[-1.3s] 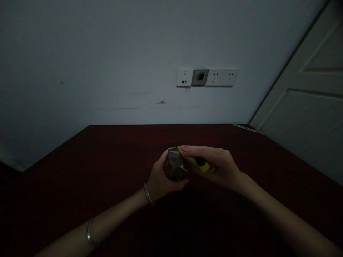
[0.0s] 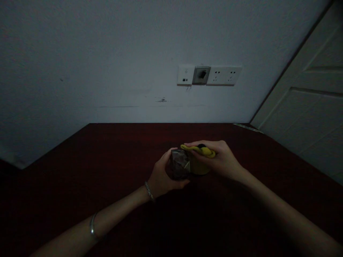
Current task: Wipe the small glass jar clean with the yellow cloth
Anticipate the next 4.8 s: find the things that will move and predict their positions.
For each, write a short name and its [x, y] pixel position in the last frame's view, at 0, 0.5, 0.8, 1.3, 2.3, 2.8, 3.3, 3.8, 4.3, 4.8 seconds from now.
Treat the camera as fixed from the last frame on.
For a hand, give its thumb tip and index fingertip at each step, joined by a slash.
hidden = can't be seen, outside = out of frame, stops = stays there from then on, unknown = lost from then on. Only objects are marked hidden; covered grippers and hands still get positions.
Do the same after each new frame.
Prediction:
small glass jar: [179, 164] [178, 165] [178, 165] [179, 172] [181, 179] [183, 170] [177, 162] [180, 164] stops
yellow cloth: [199, 156] [200, 162] [204, 159] [198, 169] [195, 173] [208, 158] [195, 167] [202, 156] [198, 169] [200, 157]
left hand: [189, 182]/[180, 151] [189, 182]/[181, 153] [187, 180]/[178, 150] [189, 186]/[182, 152] [193, 193]/[188, 158] [193, 190]/[184, 155] [192, 177]/[183, 152] [193, 181]/[183, 153] [192, 179]/[184, 151] [192, 184]/[182, 154]
right hand: [193, 154]/[186, 146] [194, 165]/[185, 155] [198, 160]/[189, 151] [191, 170]/[179, 163] [195, 173]/[177, 170] [203, 159]/[192, 152] [197, 164]/[182, 155] [198, 155]/[189, 145] [195, 168]/[181, 158] [197, 158]/[186, 148]

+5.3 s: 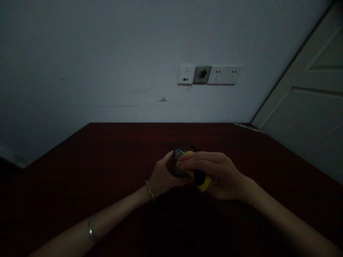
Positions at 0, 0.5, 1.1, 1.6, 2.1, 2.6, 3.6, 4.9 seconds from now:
small glass jar: [176, 163] [182, 171] [176, 162] [180, 164] [181, 165] [176, 159] [180, 162] [172, 157]
yellow cloth: [199, 177] [198, 164] [204, 171] [208, 163] [211, 164] [214, 161] [206, 163] [200, 174]
left hand: [191, 182]/[183, 156] [194, 189]/[185, 153] [190, 178]/[181, 157] [192, 182]/[182, 158] [191, 180]/[182, 160] [187, 175]/[179, 155] [193, 184]/[184, 159] [187, 169]/[179, 155]
right hand: [197, 178]/[181, 170] [198, 163]/[184, 154] [199, 173]/[188, 165] [203, 160]/[192, 152] [204, 159]/[197, 153] [208, 158]/[200, 149] [199, 158]/[193, 150] [194, 173]/[184, 163]

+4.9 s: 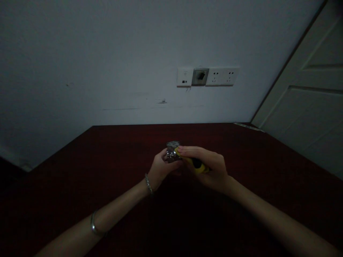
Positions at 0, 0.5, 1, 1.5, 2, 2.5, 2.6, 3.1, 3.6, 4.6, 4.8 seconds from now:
small glass jar: [171, 152] [180, 157] [176, 157] [180, 164] [175, 156] [179, 160] [180, 160] [176, 154] [177, 155] [181, 150] [180, 152]
yellow cloth: [195, 164] [200, 151] [198, 168] [192, 162] [189, 178] [203, 160] [199, 157] [201, 167] [197, 156] [194, 154] [192, 154]
left hand: [185, 162]/[178, 151] [191, 172]/[183, 154] [189, 171]/[182, 155] [193, 177]/[185, 156] [188, 169]/[185, 157] [192, 175]/[183, 152] [192, 174]/[183, 151] [188, 167]/[181, 153] [188, 167]/[182, 154] [189, 151]/[186, 157] [188, 151]/[187, 159]
right hand: [191, 164]/[181, 154] [196, 152]/[187, 143] [193, 170]/[180, 160] [196, 160]/[181, 154] [193, 175]/[175, 172] [199, 161]/[185, 153] [198, 158]/[185, 150] [195, 167]/[183, 160] [192, 157]/[184, 150] [183, 168]/[183, 137] [181, 170]/[183, 136]

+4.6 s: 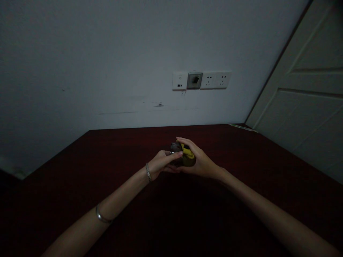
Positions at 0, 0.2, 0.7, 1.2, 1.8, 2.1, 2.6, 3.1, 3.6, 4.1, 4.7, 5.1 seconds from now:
small glass jar: [176, 152] [176, 154] [179, 151] [176, 154] [172, 153] [176, 159] [178, 162] [173, 153] [178, 162] [177, 160] [175, 163] [174, 158]
yellow cloth: [188, 156] [187, 156] [190, 150] [186, 155] [190, 154] [199, 149] [194, 153] [195, 162] [193, 155] [199, 154] [192, 169] [200, 149]
left hand: [184, 154]/[182, 159] [182, 153]/[182, 161] [183, 173]/[172, 140] [185, 170]/[176, 145] [182, 166]/[169, 144] [187, 177]/[174, 148] [188, 178]/[177, 147] [185, 169]/[172, 144] [187, 177]/[176, 146] [187, 181]/[176, 148] [188, 181]/[177, 148] [186, 176]/[172, 148]
right hand: [178, 170]/[177, 140] [177, 171]/[177, 139] [177, 164]/[180, 138] [174, 166]/[177, 140] [183, 150]/[185, 136] [192, 143]/[192, 131] [185, 154]/[178, 146] [186, 164]/[177, 154] [188, 155]/[179, 147] [190, 153]/[185, 150] [191, 169]/[177, 164] [191, 145]/[187, 140]

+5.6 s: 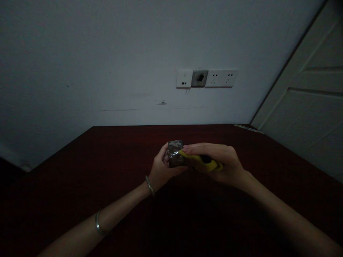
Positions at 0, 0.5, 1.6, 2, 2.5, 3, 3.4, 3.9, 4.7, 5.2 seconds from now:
small glass jar: [175, 153] [180, 157] [177, 152] [179, 164] [180, 153] [178, 164] [179, 154] [179, 155] [183, 160] [179, 152]
yellow cloth: [204, 162] [203, 156] [190, 172] [191, 161] [187, 177] [189, 166] [196, 171] [199, 156] [200, 157] [198, 167]
left hand: [188, 170]/[176, 145] [192, 174]/[180, 146] [186, 167]/[175, 144] [194, 178]/[184, 150] [188, 165]/[181, 148] [195, 176]/[183, 149] [189, 168]/[178, 147] [190, 167]/[180, 149] [195, 175]/[181, 151] [189, 166]/[177, 149]
right hand: [196, 164]/[185, 154] [195, 155]/[187, 147] [191, 170]/[177, 165] [197, 160]/[183, 154] [193, 171]/[177, 168] [195, 165]/[179, 157] [196, 170]/[181, 163] [197, 157]/[186, 149] [199, 159]/[187, 151] [198, 167]/[183, 157]

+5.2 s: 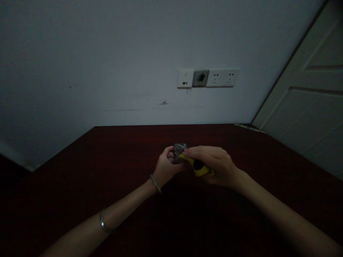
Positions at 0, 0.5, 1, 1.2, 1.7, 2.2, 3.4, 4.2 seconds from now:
small glass jar: [180, 152] [179, 159] [182, 161] [180, 163] [177, 154] [179, 151] [179, 150] [177, 155]
yellow cloth: [198, 167] [196, 166] [197, 159] [194, 164] [193, 169] [207, 154] [205, 158] [190, 170]
left hand: [190, 166]/[178, 149] [193, 170]/[181, 151] [194, 175]/[181, 153] [196, 176]/[185, 154] [190, 167]/[182, 151] [188, 162]/[179, 149] [189, 162]/[179, 149] [190, 165]/[182, 151]
right hand: [198, 166]/[184, 157] [196, 165]/[182, 155] [197, 161]/[185, 152] [194, 162]/[182, 155] [195, 170]/[180, 160] [200, 153]/[192, 145] [200, 157]/[189, 150] [193, 164]/[179, 159]

